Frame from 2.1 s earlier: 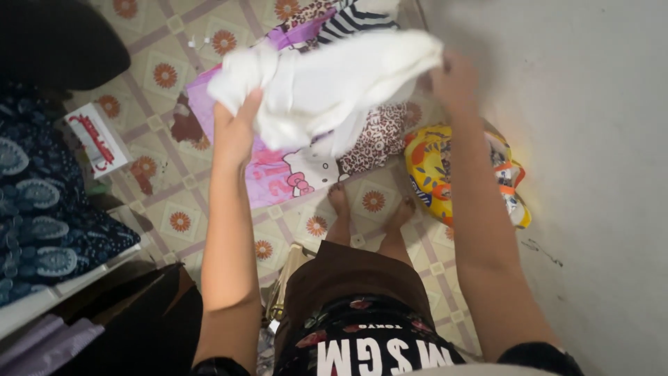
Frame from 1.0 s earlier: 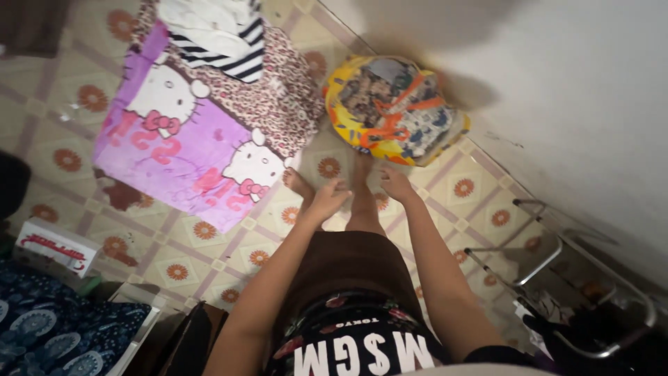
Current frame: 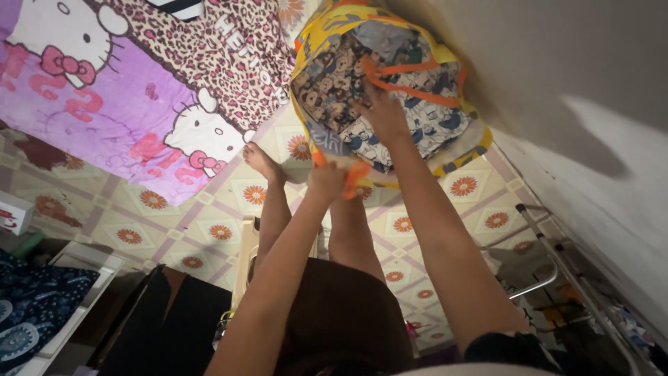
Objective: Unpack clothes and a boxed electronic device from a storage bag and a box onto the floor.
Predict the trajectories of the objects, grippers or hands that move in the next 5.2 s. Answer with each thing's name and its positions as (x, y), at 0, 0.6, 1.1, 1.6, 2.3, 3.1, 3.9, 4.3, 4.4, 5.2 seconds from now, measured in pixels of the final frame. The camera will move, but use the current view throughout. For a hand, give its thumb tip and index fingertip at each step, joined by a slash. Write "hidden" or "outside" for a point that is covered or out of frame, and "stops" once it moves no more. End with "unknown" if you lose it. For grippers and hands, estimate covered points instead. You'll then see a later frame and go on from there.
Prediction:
yellow storage bag with orange handles: (386, 99) (395, 96) (395, 96) (395, 96) (395, 96) (377, 118) (382, 99) stops
white garment with blue cartoon print: (423, 115) (385, 147) (340, 160) (284, 172) (142, 208) (77, 6) outside stops
brown teddy-bear print garment: (334, 78) (334, 78) (338, 80) (349, 112) (232, 48) outside stops
light blue shirt: (384, 42) (384, 42) (384, 42) (384, 42) (384, 42) (384, 42) (338, 85) (291, 171) (270, 240) outside
left hand: (343, 181)/(345, 161) (362, 177)/(345, 137) (313, 203)/(306, 183) (247, 219)/(254, 194) (109, 254)/(122, 229) (95, 135)/(62, 104) (257, 193)/(263, 181) (263, 192)/(277, 185) (271, 200)/(289, 193) outside
right hand: (381, 117)/(354, 98) (387, 179)/(405, 173) (352, 95)/(374, 57) (360, 133)/(371, 130) (190, 189)/(230, 101) (309, 200)/(317, 180) (345, 97)/(344, 89) (325, 209)/(322, 211) (301, 262)/(294, 247) (170, 307)/(158, 272)

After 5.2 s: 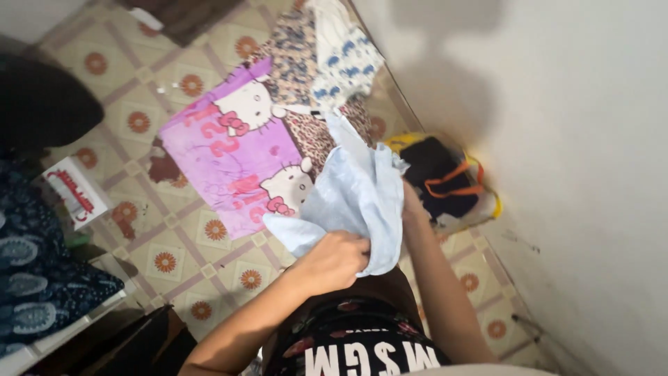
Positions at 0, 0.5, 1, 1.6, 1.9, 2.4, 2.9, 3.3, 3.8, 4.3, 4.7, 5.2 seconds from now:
light blue shirt: (350, 198) (327, 108) (297, 186) (250, 188) (242, 185) (231, 173) (225, 140) (210, 107) (250, 77) (280, 92) (321, 130) (327, 67)
left hand: (351, 265)/(353, 263) (252, 235)/(230, 201) (255, 261)/(238, 168) (202, 208)/(186, 190) (156, 228)/(133, 219) (43, 266)/(24, 258) (25, 171)/(34, 159) (29, 121)/(47, 114) (39, 88)/(81, 76) (156, 74)/(180, 63) (302, 119)/(308, 110) (334, 87)/(327, 60)
right hand: (396, 166)/(377, 163) (350, 125)/(344, 106) (316, 138)/(298, 133) (257, 186)/(240, 160) (239, 241)/(227, 206) (280, 125)/(290, 91) (315, 79)/(313, 76) (260, 119)/(264, 119) (318, 29)/(347, 30) (332, 55)/(346, 55) (314, 170)/(315, 154) (384, 227)/(386, 222)

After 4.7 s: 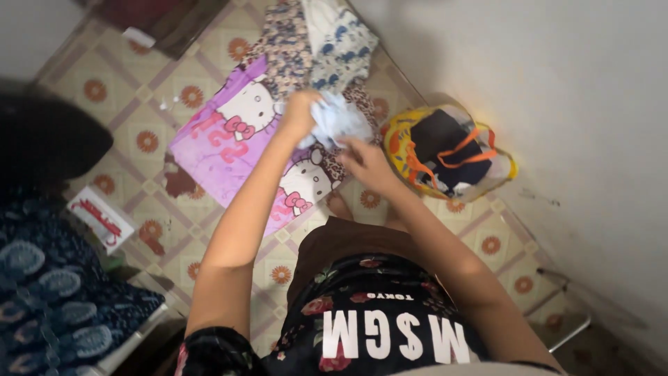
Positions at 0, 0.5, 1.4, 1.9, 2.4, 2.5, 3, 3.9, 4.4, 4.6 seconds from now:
light blue shirt: (334, 120) (325, 58) (343, 86) stops
navy garment with white lace: (451, 180) (451, 180) (451, 180) (433, 175) (446, 177) (447, 170) (410, 149) (309, 157) (310, 85) (328, 56)
left hand: (319, 113)/(324, 103) (341, 76)/(332, 51) (425, 198)/(419, 192) (408, 193)/(404, 189) (417, 193)/(414, 190) (423, 189)/(417, 185) (435, 163)/(420, 152) (288, 165)/(303, 161) (263, 30)/(267, 40) (283, 41)/(276, 28)
right hand: (342, 159)/(340, 144) (410, 204)/(410, 199) (455, 187)/(454, 184) (438, 180)/(431, 169) (455, 188)/(458, 187) (462, 182)/(461, 177) (412, 193)/(413, 183) (377, 179)/(376, 164) (383, 207)/(383, 197) (398, 203)/(399, 195)

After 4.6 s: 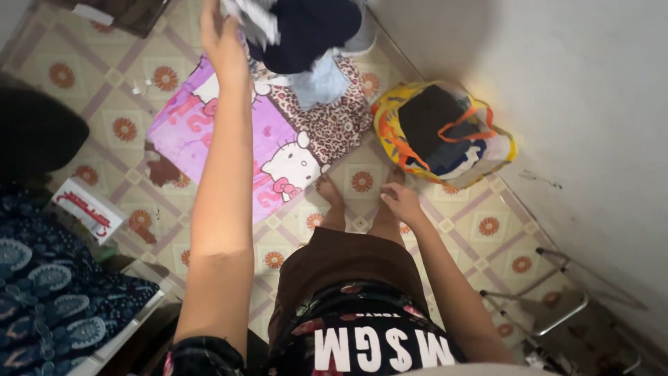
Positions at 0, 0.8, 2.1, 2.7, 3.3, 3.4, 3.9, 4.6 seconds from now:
navy garment with white lace: (303, 29) (320, 64) stops
black folded garment: (430, 115) (430, 115) (420, 143) (414, 174) (410, 170) (407, 173) (329, 168) (168, 206)
blue denim garment: (447, 154) (447, 154) (447, 154) (441, 131) (451, 138) (448, 136) (414, 127) (188, 145)
left hand: (235, 20)/(226, 3) (394, 172)/(394, 169) (402, 147)/(399, 144) (387, 189)/(389, 185) (394, 185)/(394, 178) (391, 189)/(391, 179) (326, 192)/(327, 185) (165, 190)/(159, 186)
right hand: (382, 196)/(383, 186) (433, 184)/(434, 177) (416, 183)/(410, 174) (427, 119)/(414, 109) (446, 143)/(445, 140) (447, 142)/(447, 140) (396, 152)/(404, 155) (261, 227)/(247, 212)

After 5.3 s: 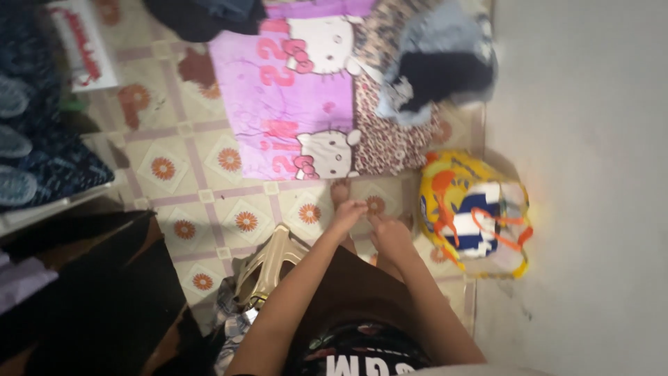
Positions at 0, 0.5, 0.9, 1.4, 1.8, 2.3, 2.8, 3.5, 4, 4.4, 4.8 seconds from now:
blue and white wide-striped top: (475, 221) (475, 221) (475, 221) (478, 205) (451, 201) (463, 202) (473, 198) (545, 297) outside outside (309, 309)
left hand: (364, 206)/(365, 202) (408, 226)/(410, 222) (435, 247)/(436, 244) (458, 246)/(459, 242) (450, 242)/(454, 236) (457, 247)/(460, 241) (454, 244)/(457, 238) (506, 270)/(530, 263) outside outside (319, 317)/(320, 303)
right hand: (372, 234)/(371, 219) (420, 253)/(423, 243) (471, 266)/(473, 259) (472, 207)/(470, 194) (449, 223)/(446, 224) (471, 219)/(472, 214) (475, 227)/(481, 232) outside outside outside outside

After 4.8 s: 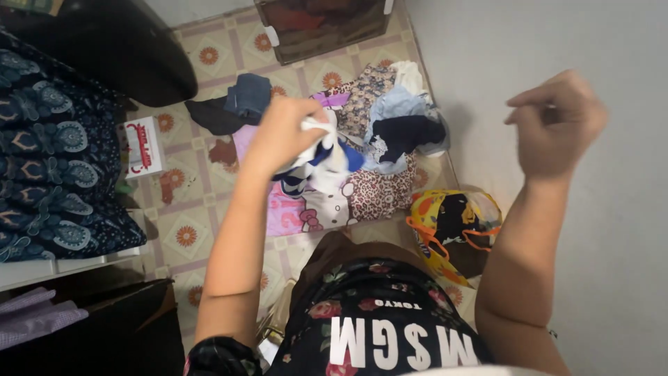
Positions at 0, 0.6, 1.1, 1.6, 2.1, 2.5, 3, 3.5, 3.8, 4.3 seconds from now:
yellow storage bag with orange handles: (454, 235) (454, 235) (454, 235) (454, 235) (468, 232) (474, 243) stops
blue and white wide-striped top: (318, 157) (385, 82) (385, 157) stops
navy garment with yellow flowers: (454, 214) (454, 214) (454, 214) (454, 214) (454, 214) (446, 223) (447, 226) (471, 234) (475, 240) (397, 166)
brown folded garment: (467, 259) (467, 259) (467, 259) (467, 259) (467, 259) (460, 261) (460, 265) (470, 269) (487, 274) (455, 190)
left hand: (322, 128)/(322, 119) (370, 26)/(369, 4) (406, 163)/(414, 156) (439, 246)/(440, 245) (447, 243)/(439, 238) (429, 232)/(415, 226) (435, 226)/(426, 215) (468, 248)/(465, 237) (468, 253)/(461, 240) (392, 195)/(393, 192)
right hand: (525, 109)/(510, 106) (433, 227)/(435, 222) (447, 251)/(454, 250) (475, 288)/(477, 283) (471, 274)/(471, 274) (457, 268)/(462, 272) (463, 268)/(476, 277) (458, 270)/(468, 272) (470, 275)/(473, 270) (467, 202)/(472, 191)

